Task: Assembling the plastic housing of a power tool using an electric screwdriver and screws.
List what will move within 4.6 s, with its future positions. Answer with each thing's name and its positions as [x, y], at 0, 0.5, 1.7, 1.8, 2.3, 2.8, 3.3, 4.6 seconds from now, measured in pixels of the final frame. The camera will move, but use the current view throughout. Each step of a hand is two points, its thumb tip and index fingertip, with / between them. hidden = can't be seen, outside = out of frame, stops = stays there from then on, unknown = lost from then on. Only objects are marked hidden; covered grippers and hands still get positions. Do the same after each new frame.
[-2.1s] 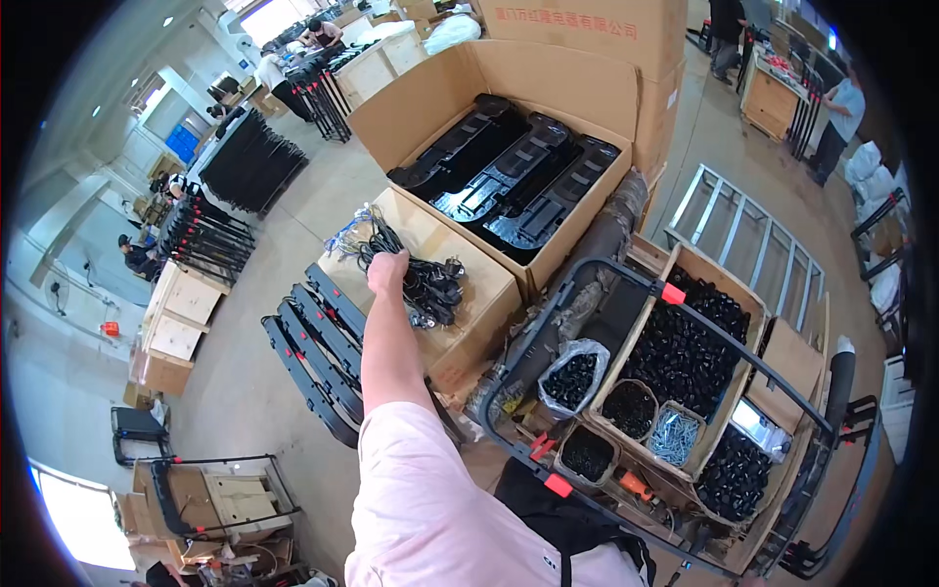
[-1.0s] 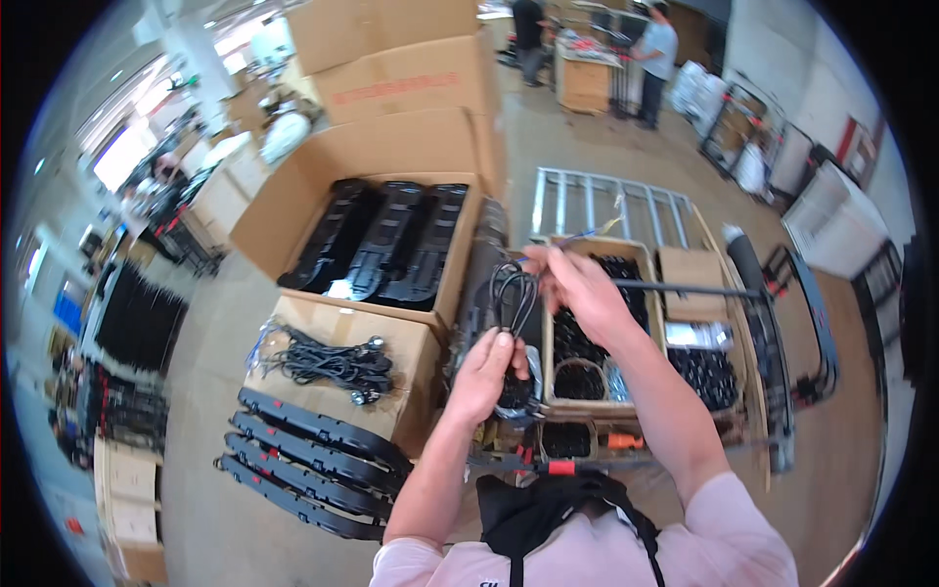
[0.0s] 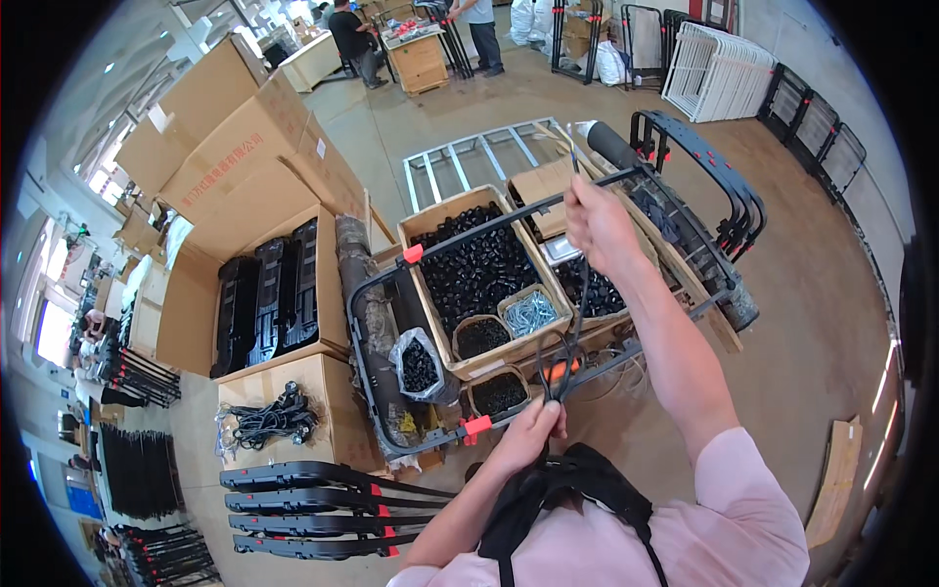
black power cord with colored wire ends: [572, 323] [604, 379] [463, 488] [459, 494] [471, 478] [467, 481] [464, 470] [452, 472]
left hand: [556, 405]/[560, 417] [551, 377]/[546, 334] [444, 480]/[441, 487] [441, 491]/[440, 502] [449, 455]/[462, 456] [445, 454]/[459, 458] [439, 452]/[455, 453] [456, 498]/[470, 501]
right hand: [577, 177]/[573, 203] [617, 393]/[621, 432] [475, 493]/[493, 504] [472, 497]/[493, 509] [477, 478]/[493, 494] [475, 480]/[491, 496] [469, 471]/[478, 489] [434, 426]/[446, 432]

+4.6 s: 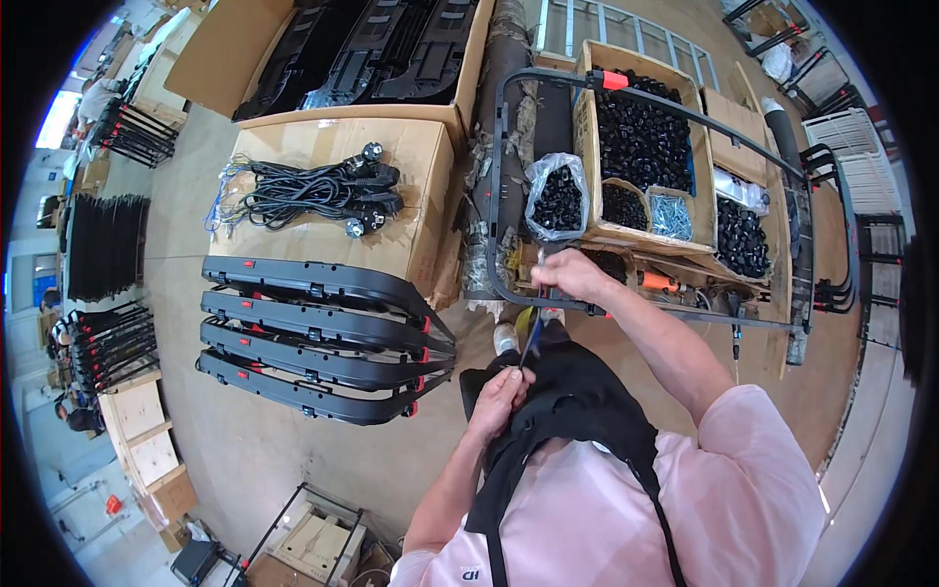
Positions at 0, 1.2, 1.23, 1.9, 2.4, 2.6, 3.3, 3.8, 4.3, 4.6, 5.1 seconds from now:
black power cord with colored wire ends: [528, 340] [527, 289] [527, 289] [545, 280] [525, 273] [525, 274] [524, 262] stops
left hand: [521, 373]/[533, 382] [528, 328]/[529, 339] [526, 326]/[529, 336] [534, 313]/[541, 317] stops
right hand: [532, 278]/[537, 289] [520, 254]/[528, 268] [521, 253]/[529, 268] [541, 243]/[549, 262] [509, 234]/[519, 245] [508, 233]/[518, 244] [573, 202]/[573, 198] [552, 195]/[557, 187] [558, 194]/[556, 183] [560, 186]/[553, 178] [608, 252]/[602, 245]

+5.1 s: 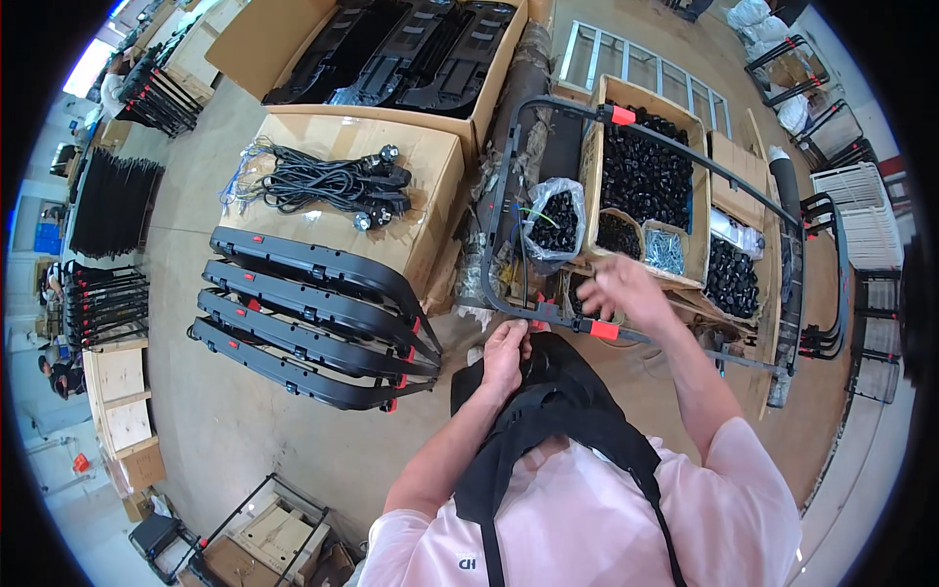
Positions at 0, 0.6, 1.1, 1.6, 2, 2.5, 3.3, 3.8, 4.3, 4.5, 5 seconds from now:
black power cord with colored wire ends: [525, 273] [531, 282] [532, 297] [540, 288] [539, 285] [540, 286] [531, 301] [534, 298] [528, 297] [527, 295] [524, 287]
red-handled pliers: [547, 296] [547, 296] [547, 296] [547, 296] [547, 296] [547, 296] [547, 296] [547, 331] [535, 367] stops
small black cord clip: hidden [523, 335] [518, 339] [508, 339] [509, 339] [504, 340] [507, 348] [520, 345] [517, 337] [515, 334] hidden
left hand: [524, 322]/[524, 330] [520, 321]/[518, 324] [515, 341]/[519, 350] [511, 345]/[517, 341] [512, 344]/[520, 346] [510, 342]/[520, 345] [502, 352]/[505, 356] [516, 346]/[524, 352] [514, 340]/[522, 344] [512, 338]/[518, 347] [505, 335]/[513, 346]
right hand: [600, 274]/[596, 268] [528, 323]/[520, 325] [531, 341]/[527, 335] [521, 341]/[516, 329] [525, 341]/[523, 330] [515, 341]/[510, 335] [535, 348]/[553, 331] [535, 338]/[541, 342] [536, 388]/[548, 352] [536, 391]/[547, 352] [540, 400]/[547, 347]

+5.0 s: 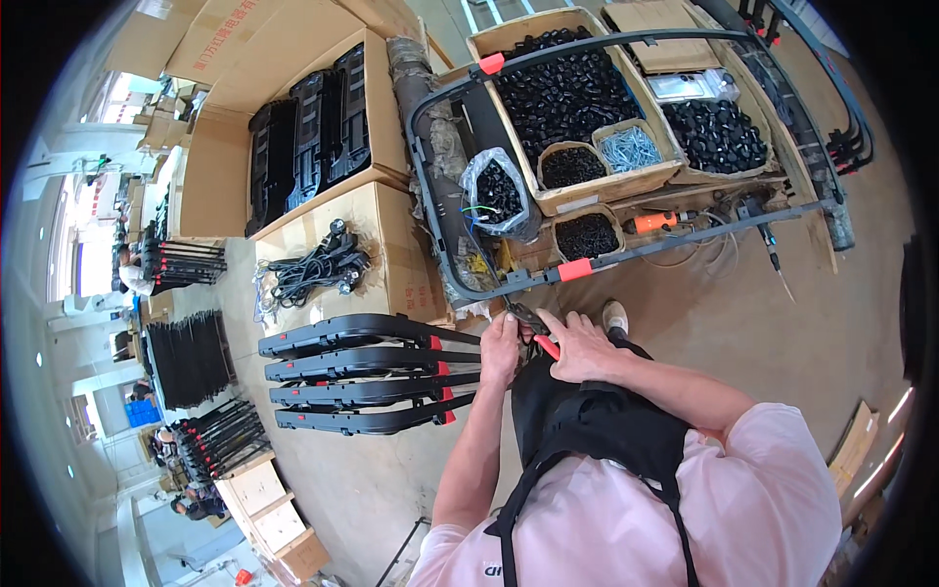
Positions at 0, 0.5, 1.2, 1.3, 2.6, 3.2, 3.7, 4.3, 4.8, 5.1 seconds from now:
black power cord with colored wire ends: [489, 267] [484, 225] stops
red-handled pliers: [537, 333] [524, 330] [508, 333] [511, 331] [548, 267] stops
black vented plastic housing cover: [270, 164] [270, 164] [270, 164] [270, 164] [270, 164] [270, 164] [270, 164] [278, 162] [376, 111] [463, 171]
left hand: [510, 314]/[525, 320] [484, 265]/[474, 267] [506, 248]/[498, 257] [507, 248]/[498, 258] [489, 257]/[482, 271] [499, 251]/[492, 267] [428, 176]/[421, 185] [280, 205]/[270, 204] [372, 175]/[364, 167] [461, 254]/[438, 238]
right hand: [565, 360]/[549, 307] [546, 354]/[536, 302] [526, 352]/[534, 304] [531, 352]/[539, 303] [529, 312]/[533, 307] [507, 305]/[503, 317] [524, 310]/[521, 312] [634, 327]/[638, 321] [477, 128]/[485, 120] [481, 193]/[486, 181]

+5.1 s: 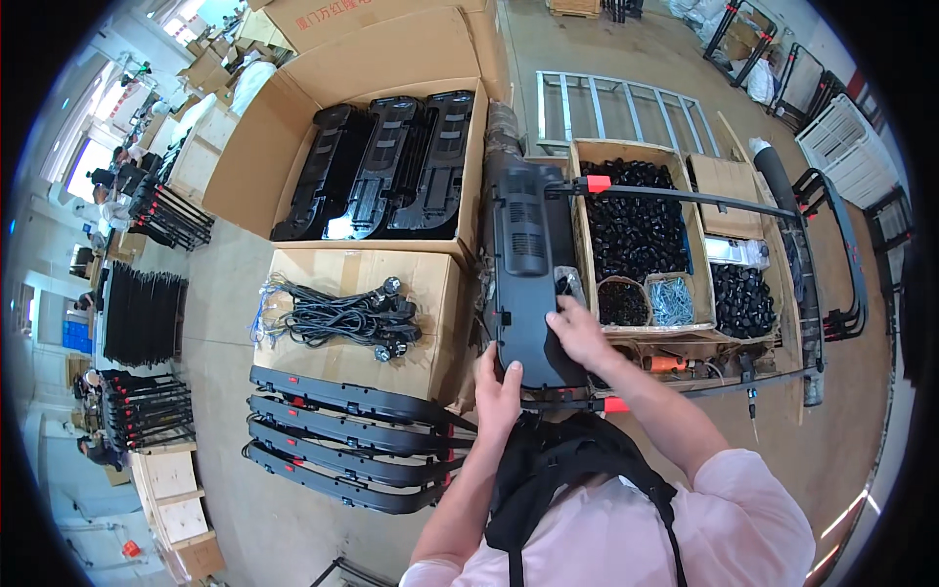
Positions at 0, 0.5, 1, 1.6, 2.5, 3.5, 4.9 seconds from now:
orange power screwdriver: [666, 362] [666, 362] [666, 362] [666, 362] [689, 385] [756, 436] [739, 361]
handful of small black screws: hidden hidden hidden hidden [598, 374] [626, 360] [620, 349]
left hand: [514, 365]/[492, 340] [504, 389]/[484, 366] [617, 358]/[625, 351] [587, 383]/[600, 378] [610, 362]/[608, 370] [636, 348]/[638, 356] [609, 333]/[623, 341]
right hand: [548, 312]/[549, 298] [542, 343]/[546, 328] [688, 376]/[679, 375] [653, 394]/[647, 397] [677, 379]/[670, 377] [723, 429]/[740, 408] [702, 370]/[708, 330]

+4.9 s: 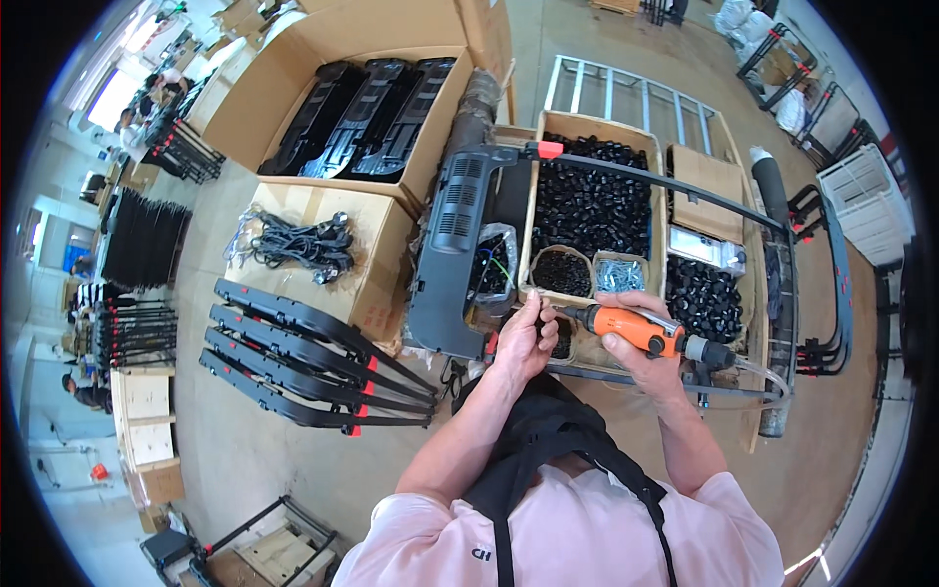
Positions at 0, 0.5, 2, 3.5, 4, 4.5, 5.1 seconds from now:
orange power screwdriver: [637, 330] [565, 285] [417, 194] [488, 253] [549, 354] [529, 380] [478, 375]
handful of small black screws: [540, 311] [509, 297] hidden [480, 317] [497, 361] [493, 379] hidden
left hand: [530, 291]/[545, 303] [502, 277]/[514, 285] [439, 265]/[433, 253] [476, 310]/[488, 309] [486, 347]/[499, 350] [485, 365]/[500, 367] [441, 343]/[421, 327]
right hand: [607, 341]/[619, 298] [550, 303]/[561, 263] [430, 219]/[436, 189] [495, 271]/[504, 231] [539, 368]/[541, 328] [524, 389]/[527, 352] [488, 379]/[488, 345]

